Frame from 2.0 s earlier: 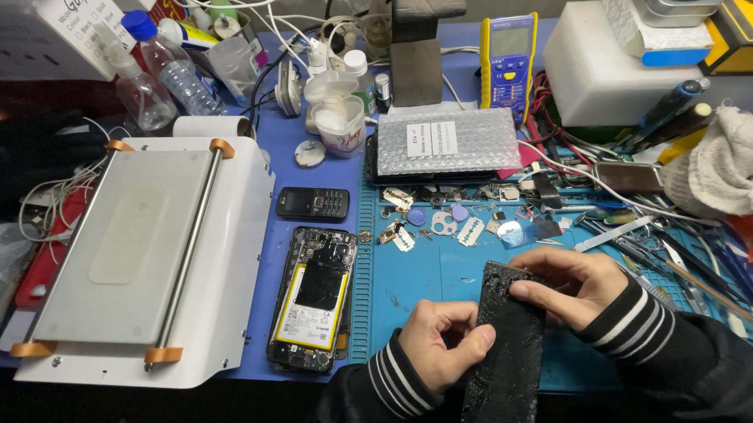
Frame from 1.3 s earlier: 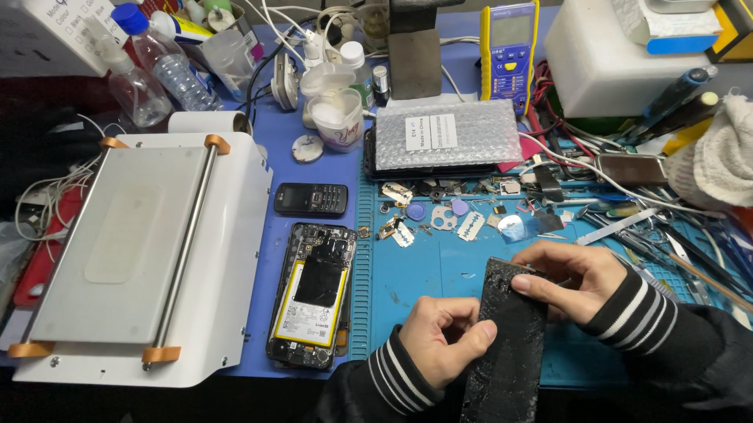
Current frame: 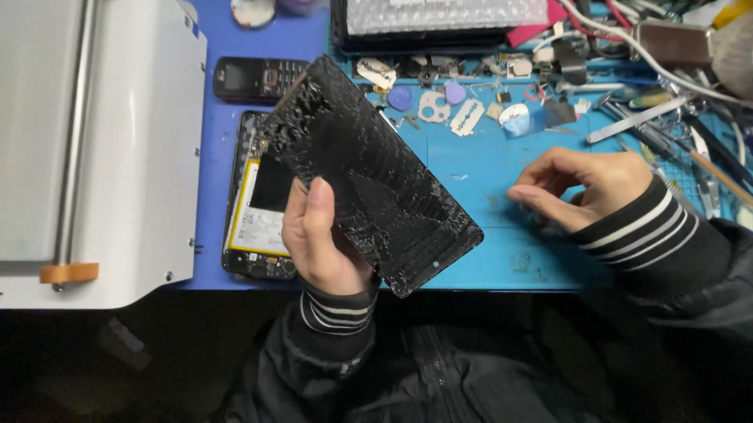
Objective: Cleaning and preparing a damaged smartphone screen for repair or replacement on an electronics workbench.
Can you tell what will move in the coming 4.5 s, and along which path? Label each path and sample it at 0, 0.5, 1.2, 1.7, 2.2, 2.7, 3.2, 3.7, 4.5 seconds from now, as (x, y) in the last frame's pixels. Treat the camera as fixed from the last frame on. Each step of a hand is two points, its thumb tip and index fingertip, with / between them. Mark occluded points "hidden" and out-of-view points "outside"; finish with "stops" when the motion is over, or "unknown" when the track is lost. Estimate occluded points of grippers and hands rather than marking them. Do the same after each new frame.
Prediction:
cracked black phone screen: (369, 176) (362, 163) (352, 170) (356, 171) (367, 192) (372, 192) (355, 178) (358, 182) (367, 170)
left hand: (327, 194)/(348, 175) (316, 188)/(328, 197) (303, 196)/(317, 160) (312, 198)/(327, 173) (319, 199)/(334, 228) (322, 198)/(336, 225) (308, 198)/(325, 167) (312, 200)/(322, 156) (325, 190)/(336, 153)
right hand: (517, 201)/(524, 192) (501, 203)/(499, 177) (500, 191)/(509, 178) (508, 191)/(506, 179) (500, 184)/(502, 177) (471, 184)/(472, 172) (507, 165)/(511, 155) (467, 182)/(462, 175) (649, 237)/(642, 198)

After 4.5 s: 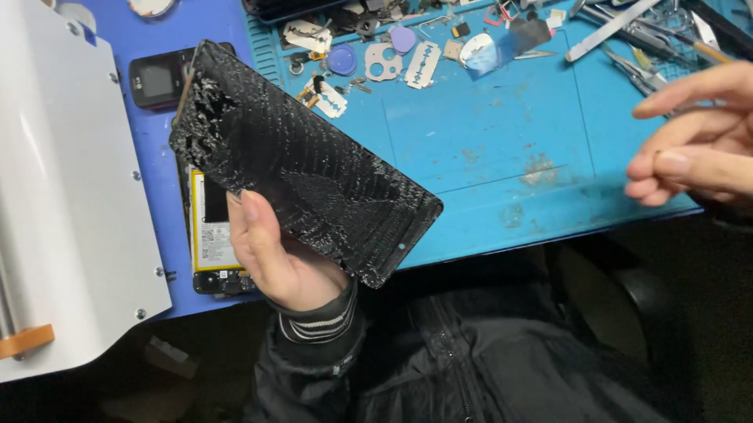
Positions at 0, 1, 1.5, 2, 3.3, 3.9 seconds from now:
cracked black phone screen: (304, 165) (292, 242) (288, 269) (337, 315) (328, 277) (326, 279)
right hand: (664, 160)/(649, 114) outside (735, 263)/(719, 260) (469, 120)/(462, 97) (393, 160)/(395, 160) (385, 164)/(394, 164)

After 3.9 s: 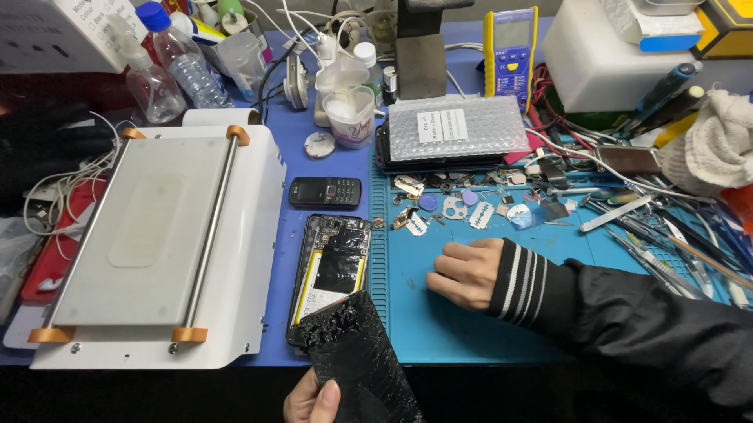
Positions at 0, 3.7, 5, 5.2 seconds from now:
cracked black phone screen: (360, 371) (489, 286) (485, 285) (482, 279)
left hand: (333, 392)/(344, 360) (461, 271)/(468, 286) stops

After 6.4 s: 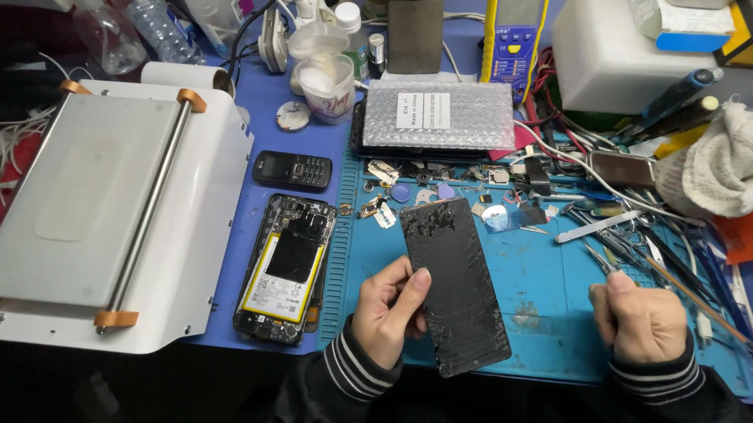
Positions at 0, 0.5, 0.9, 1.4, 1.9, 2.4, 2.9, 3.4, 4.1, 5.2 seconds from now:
cracked black phone screen: (455, 286) (452, 279) (455, 276) (433, 247) (439, 245) (610, 252) (524, 262) (518, 264) (539, 235) (501, 238)
left hand: (425, 273)/(423, 297) (428, 272)/(421, 299) (433, 274)/(425, 299) (411, 265)/(418, 269) (428, 267)/(409, 235) (476, 302)/(475, 266) (503, 316)/(510, 259) (494, 285)/(492, 212) (446, 260)/(431, 213) (519, 226)/(489, 151)
right hand: (615, 277)/(615, 336) (611, 323)/(617, 337) (575, 261)/(578, 266) (503, 271)/(481, 248) (521, 269)/(506, 243) (671, 187)/(687, 163) (535, 221)/(542, 203) (516, 228)/(524, 210) (557, 240)/(557, 216) (519, 235)/(521, 197)

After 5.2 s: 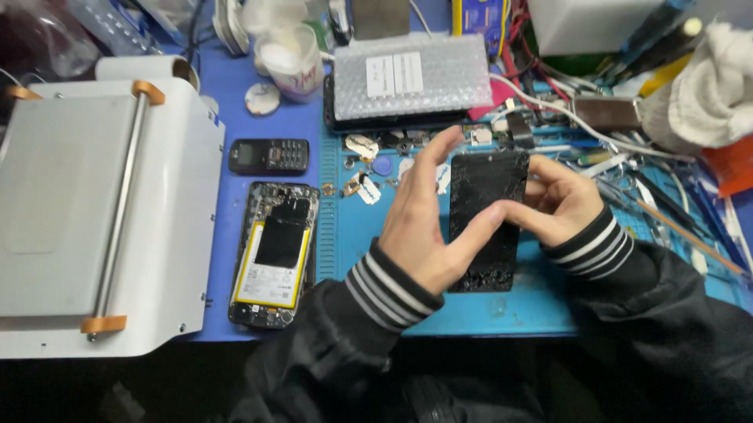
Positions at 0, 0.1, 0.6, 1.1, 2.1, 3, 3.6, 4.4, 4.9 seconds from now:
cracked black phone screen: (486, 222) (488, 230) (480, 231) (478, 229) (475, 228) (473, 227) (498, 194) (486, 256) (476, 260)
left hand: (497, 215)/(459, 136) (508, 180)/(483, 132) (498, 158)/(497, 157) (493, 170)/(489, 166) (493, 177)/(490, 167) (491, 178)/(486, 168) (499, 179)/(462, 124) (502, 299)/(494, 210) (486, 297)/(479, 220)
right hand: (505, 218)/(504, 178) (502, 217)/(500, 176) (500, 218)/(501, 185) (523, 163)/(512, 175) (522, 160)/(513, 179) (522, 174)/(509, 173) (559, 150)/(547, 146) (552, 286)/(552, 245) (648, 278)/(632, 249)

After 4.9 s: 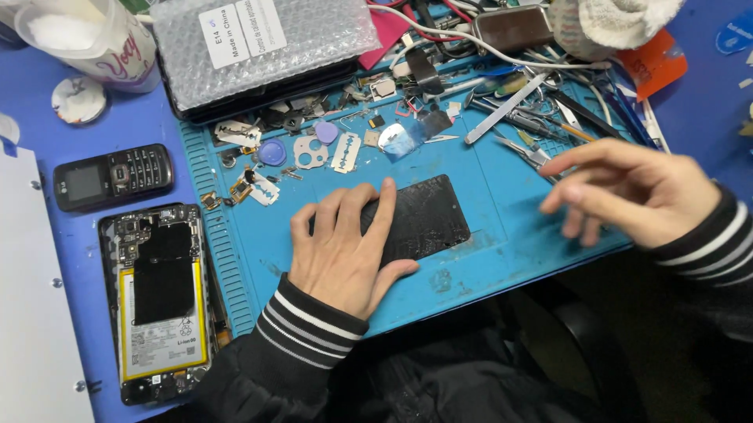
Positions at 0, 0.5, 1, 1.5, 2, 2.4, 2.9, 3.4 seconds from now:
cracked black phone screen: (394, 226) (389, 228) (377, 222) (376, 225) (375, 234) (379, 238) (360, 230) (360, 230)
blue plastic pry card: (499, 73) (499, 73) (499, 73) (490, 55) (522, 38) outside (455, 282) (467, 328)
left hand: (416, 261)/(386, 181) (413, 270)/(380, 187) (382, 246)/(392, 218) (373, 241)/(387, 220) (376, 249)/(390, 230) (381, 255)/(397, 234) (433, 302)/(429, 245) (445, 332)/(432, 325)
right hand: (566, 198)/(548, 170) (716, 84)/(698, 82) (625, 50)/(632, 25) (508, 52)/(512, 43) (533, 52)/(543, 38) outside (479, 263)/(467, 246) (477, 346)/(466, 303)

